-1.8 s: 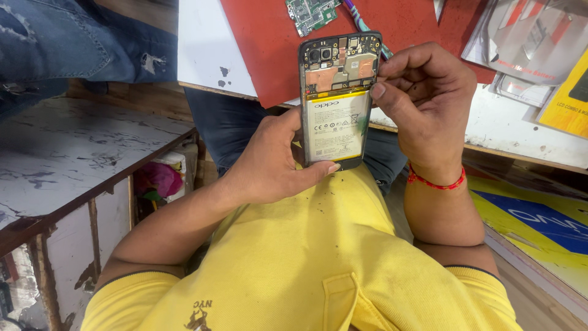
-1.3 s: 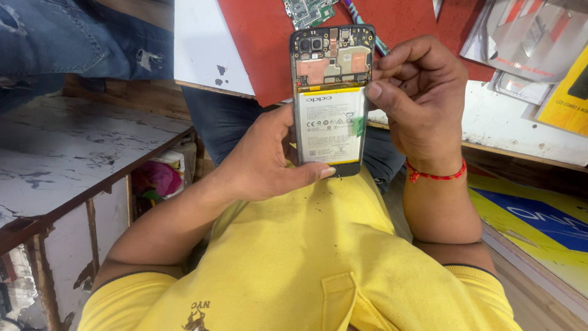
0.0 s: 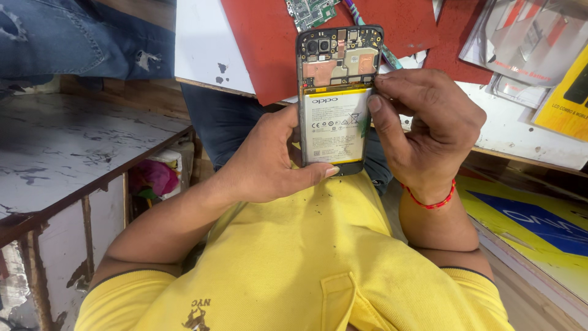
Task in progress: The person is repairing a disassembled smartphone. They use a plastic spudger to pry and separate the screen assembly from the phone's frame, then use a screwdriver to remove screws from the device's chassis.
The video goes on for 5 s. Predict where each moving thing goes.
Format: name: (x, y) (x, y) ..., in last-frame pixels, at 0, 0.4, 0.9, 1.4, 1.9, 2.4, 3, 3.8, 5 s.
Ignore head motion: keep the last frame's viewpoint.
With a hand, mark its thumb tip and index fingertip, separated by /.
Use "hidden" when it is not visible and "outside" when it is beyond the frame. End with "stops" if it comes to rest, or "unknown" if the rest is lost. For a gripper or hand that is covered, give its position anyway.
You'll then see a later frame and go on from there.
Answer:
opened smartphone with exposed battery: (336, 101) (337, 105) (321, 98) (312, 83) (265, 49) (242, 36) (279, 26) (288, 23) (292, 23)
purple and teal toothbrush: (365, 26) (365, 26) (365, 26) (365, 26) (365, 26) (365, 26) (365, 26) hidden (420, 52)
small green circuit board: (312, 9) (312, 9) (312, 9) (312, 9) (312, 9) (312, 0) outside stops
left hand: (331, 170)/(334, 123) (330, 174)/(336, 125) (321, 171)/(326, 117) (317, 151)/(320, 98) (303, 105)/(286, 68) (278, 67)/(257, 44) (313, 60)/(299, 39) (314, 64)/(322, 49) (335, 69)/(330, 52)
right hand: (375, 93)/(385, 80) (378, 97)/(377, 87) (365, 130)/(357, 116) (357, 154)/(350, 146) (385, 82)/(396, 70) (310, 27)/outside (342, 39)/(345, 15) (352, 21)/(356, 4) (423, 82)/(428, 67)

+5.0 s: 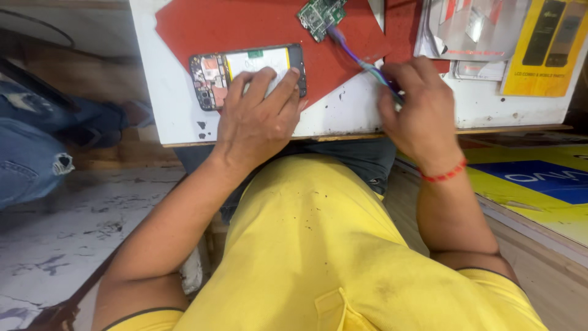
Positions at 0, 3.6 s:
purple and teal toothbrush: (369, 69) (465, 80)
left hand: (300, 100)/(291, 87) (280, 97)/(304, 83)

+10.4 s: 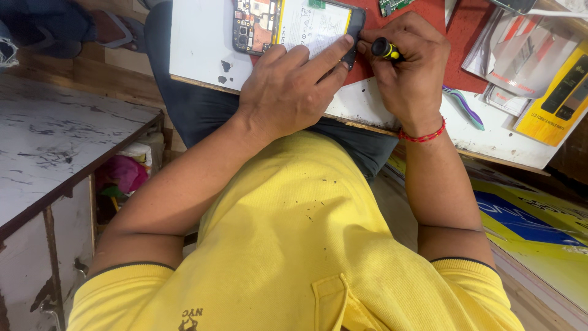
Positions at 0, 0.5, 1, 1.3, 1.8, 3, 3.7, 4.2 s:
yellow and black screwdriver: (388, 51) (466, 61) (448, 39) (437, 49) (434, 53) (417, 25) (458, 5) (452, 36)
left hand: (328, 75)/(338, 65) (330, 73)/(338, 67) (338, 73)/(344, 68) (338, 74)/(344, 72) (338, 74)/(343, 71) (339, 71)/(350, 63) (340, 73)/(344, 69) (333, 80)/(347, 70)
right hand: (369, 48)/(367, 40) (436, 33)/(433, 31) (427, 34)/(501, 17) (406, 47)/(470, 45) (407, 49)/(481, 60) (387, 21)/(438, 17) (456, 9)/outside (465, 31)/(488, 25)

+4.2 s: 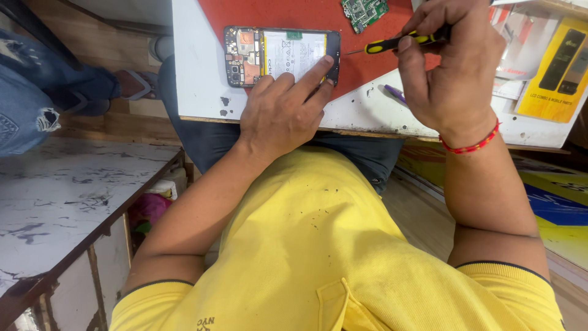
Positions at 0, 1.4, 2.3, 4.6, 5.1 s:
yellow and black screwdriver: (404, 42) (394, 41) (386, 18) hidden hidden
left hand: (315, 96)/(326, 85) (320, 92)/(327, 86) (326, 101)/(340, 81) (319, 100)/(333, 84) (316, 101)/(330, 84)
right hand: (417, 36)/(431, 28) (408, 41)/(417, 31) (373, 36)/(381, 24) unknown

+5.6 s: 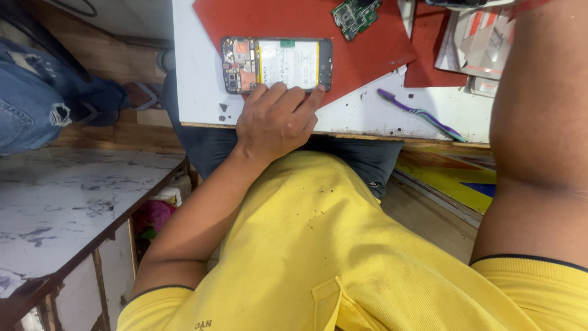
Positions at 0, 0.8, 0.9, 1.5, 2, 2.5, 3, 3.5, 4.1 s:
yellow and black screwdriver: hidden hidden hidden hidden hidden (388, 63) (373, 68) (370, 68) (365, 66)

